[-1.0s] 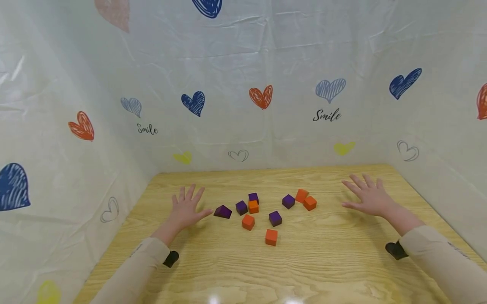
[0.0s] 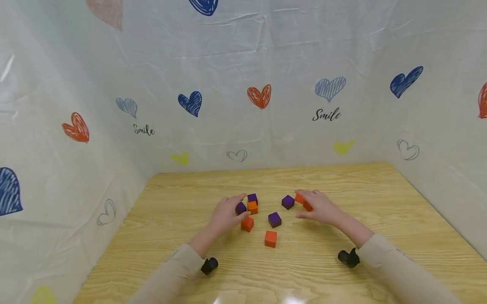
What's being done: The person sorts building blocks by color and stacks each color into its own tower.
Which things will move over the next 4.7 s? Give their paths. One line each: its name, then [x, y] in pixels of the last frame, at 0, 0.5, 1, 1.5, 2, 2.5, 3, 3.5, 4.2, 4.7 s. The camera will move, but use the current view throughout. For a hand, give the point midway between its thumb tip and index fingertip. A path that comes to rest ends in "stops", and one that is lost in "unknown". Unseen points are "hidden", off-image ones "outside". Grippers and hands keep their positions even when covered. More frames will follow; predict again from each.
orange cube: [247, 224] hidden hidden hidden hidden hidden [236, 216] stops
left hand: [246, 206] [265, 212] [270, 217] [270, 222] [268, 221] stops
right hand: [295, 205] [280, 214] [275, 217] [275, 219] [273, 220] [269, 220] [269, 220] [269, 220] [284, 199] [287, 201]

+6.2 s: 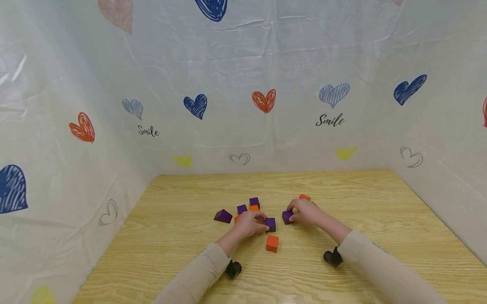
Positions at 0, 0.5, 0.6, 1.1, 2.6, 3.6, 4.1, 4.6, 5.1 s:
purple cube: [288, 217] [282, 222] stops
left hand: [267, 227] [267, 227] [267, 227] [267, 227] [267, 226] [267, 226] [268, 227] [267, 221] [250, 200]
right hand: [287, 217] [282, 224] [281, 224] [279, 225] [279, 226] [282, 226] stops

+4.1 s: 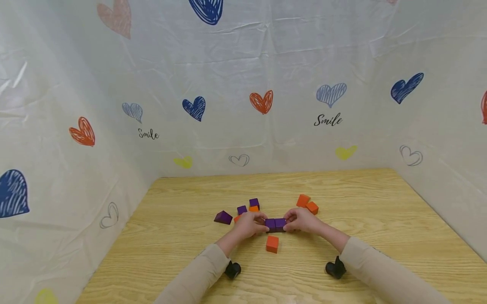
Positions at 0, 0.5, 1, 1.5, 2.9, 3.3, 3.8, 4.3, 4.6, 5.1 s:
purple cube: [254, 203] [254, 203] [254, 203] [254, 203] [261, 199] [272, 207] [277, 215] [280, 217] stops
left hand: [267, 227] [267, 221] [250, 200] [249, 203] [257, 202] [267, 208] [274, 215] [276, 218] stops

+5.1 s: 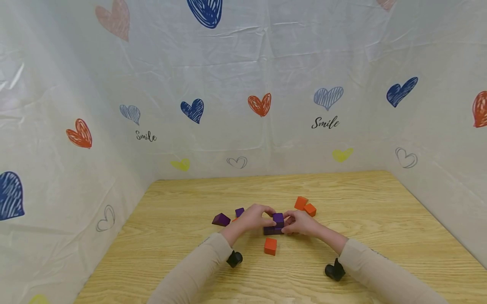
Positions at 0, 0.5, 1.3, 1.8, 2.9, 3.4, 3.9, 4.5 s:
left hand: [275, 221] [275, 222] [275, 222] [275, 222] [274, 223] [267, 214] [242, 204] [240, 214]

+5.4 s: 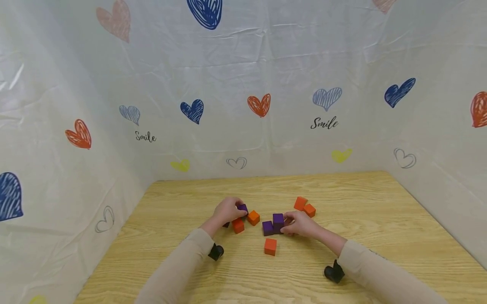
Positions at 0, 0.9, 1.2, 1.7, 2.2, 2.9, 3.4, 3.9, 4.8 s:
purple cube: [242, 210] [257, 212] [261, 215] [266, 220] stops
left hand: [243, 212] [257, 213] [263, 217] [268, 222] [270, 222] [263, 231] stops

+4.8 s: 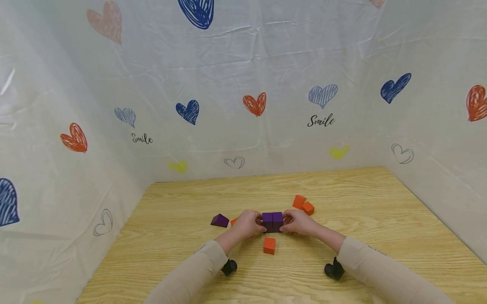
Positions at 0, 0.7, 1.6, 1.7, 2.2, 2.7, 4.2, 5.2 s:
purple triangular block: [220, 220] [220, 220] [220, 220] [220, 220] [220, 221] [221, 221] [264, 208] [273, 214]
left hand: [263, 229] [262, 227] [221, 213] [219, 216] [218, 221] [218, 222] [263, 209] [273, 214]

